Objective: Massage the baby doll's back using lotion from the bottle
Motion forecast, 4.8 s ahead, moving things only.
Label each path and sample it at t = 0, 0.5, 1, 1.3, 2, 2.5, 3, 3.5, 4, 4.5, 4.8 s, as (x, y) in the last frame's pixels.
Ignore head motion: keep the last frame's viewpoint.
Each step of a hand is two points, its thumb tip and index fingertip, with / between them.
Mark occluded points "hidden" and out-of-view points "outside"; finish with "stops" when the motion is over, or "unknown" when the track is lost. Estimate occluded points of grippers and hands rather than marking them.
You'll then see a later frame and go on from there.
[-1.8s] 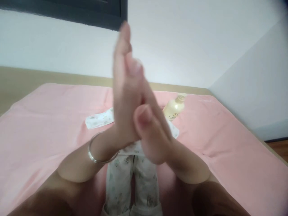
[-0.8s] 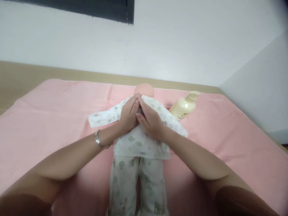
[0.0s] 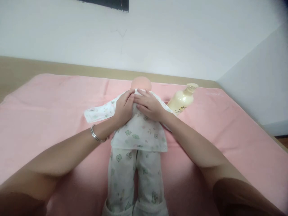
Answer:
left hand: (132, 95)/(136, 91) (132, 97)/(136, 93) (132, 97)/(137, 94) (134, 98)/(139, 93) (136, 104)/(135, 96) (133, 98)/(135, 99) (136, 105)/(135, 96) (139, 109)/(139, 100) (135, 101)/(134, 95) (135, 101)/(135, 96) (134, 100)/(136, 97)
right hand: (137, 105)/(128, 100) (133, 114)/(124, 106) (133, 114)/(128, 104) (138, 105)/(131, 106) (140, 106)/(140, 96) (136, 114)/(132, 101) (141, 105)/(141, 95) (143, 100)/(145, 90) (140, 107)/(143, 98) (141, 103)/(145, 94) (140, 108)/(143, 98)

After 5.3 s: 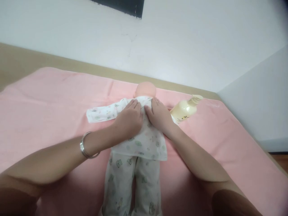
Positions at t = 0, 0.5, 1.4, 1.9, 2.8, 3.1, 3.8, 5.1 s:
left hand: (141, 112)/(141, 107) (141, 107)/(140, 101) (144, 111)/(142, 103) (138, 103)/(139, 98) (138, 107)/(139, 99) (138, 102)/(139, 99) (136, 102)/(136, 96) (138, 106)/(137, 98)
right hand: (147, 105)/(151, 100) (146, 107)/(152, 98) (146, 105)/(153, 99) (142, 114)/(145, 102) (143, 104)/(146, 94) (140, 114)/(144, 102) (143, 113)/(146, 104) (144, 110)/(144, 99)

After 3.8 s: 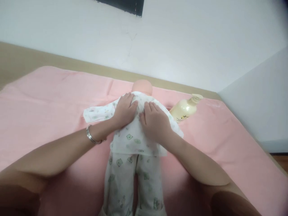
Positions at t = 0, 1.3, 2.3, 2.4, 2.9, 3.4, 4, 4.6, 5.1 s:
baby doll in white patterned pajamas: (139, 134) (139, 135) (139, 135) (140, 134) (139, 135) (139, 134) (138, 135) (137, 129) (132, 125)
left hand: (136, 101)/(135, 95) (137, 105)/(137, 97) (135, 103)/(138, 99) (135, 103)/(137, 98) (135, 102)/(137, 98) (135, 103)/(137, 98) (135, 103)/(135, 105) (136, 103)/(133, 103) (135, 101)/(133, 102)
right hand: (142, 113)/(145, 103) (143, 109)/(144, 98) (145, 109)/(140, 99) (149, 107)/(145, 94) (144, 111)/(140, 98) (142, 110)/(140, 99) (142, 107)/(145, 104) (142, 106)/(144, 104) (138, 101)/(144, 101)

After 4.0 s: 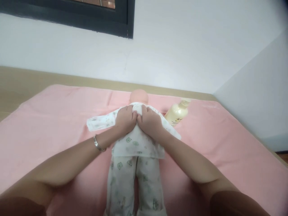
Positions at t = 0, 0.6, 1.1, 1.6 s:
baby doll in white patterned pajamas: (138, 140) (137, 134) (132, 131) (139, 137)
left hand: (133, 111)/(134, 112) (134, 110)/(132, 111) (133, 109)/(131, 110) (149, 91)/(157, 98)
right hand: (139, 114)/(142, 111) (139, 113)/(142, 110) (136, 109)/(142, 108) (147, 98)/(145, 97)

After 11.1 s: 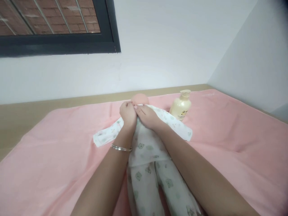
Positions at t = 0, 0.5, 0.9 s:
left hand: (131, 105)/(135, 104) (133, 114)/(136, 108) (132, 116)/(135, 112)
right hand: (135, 106)/(131, 113) (140, 112)/(133, 110) (143, 112)/(137, 107)

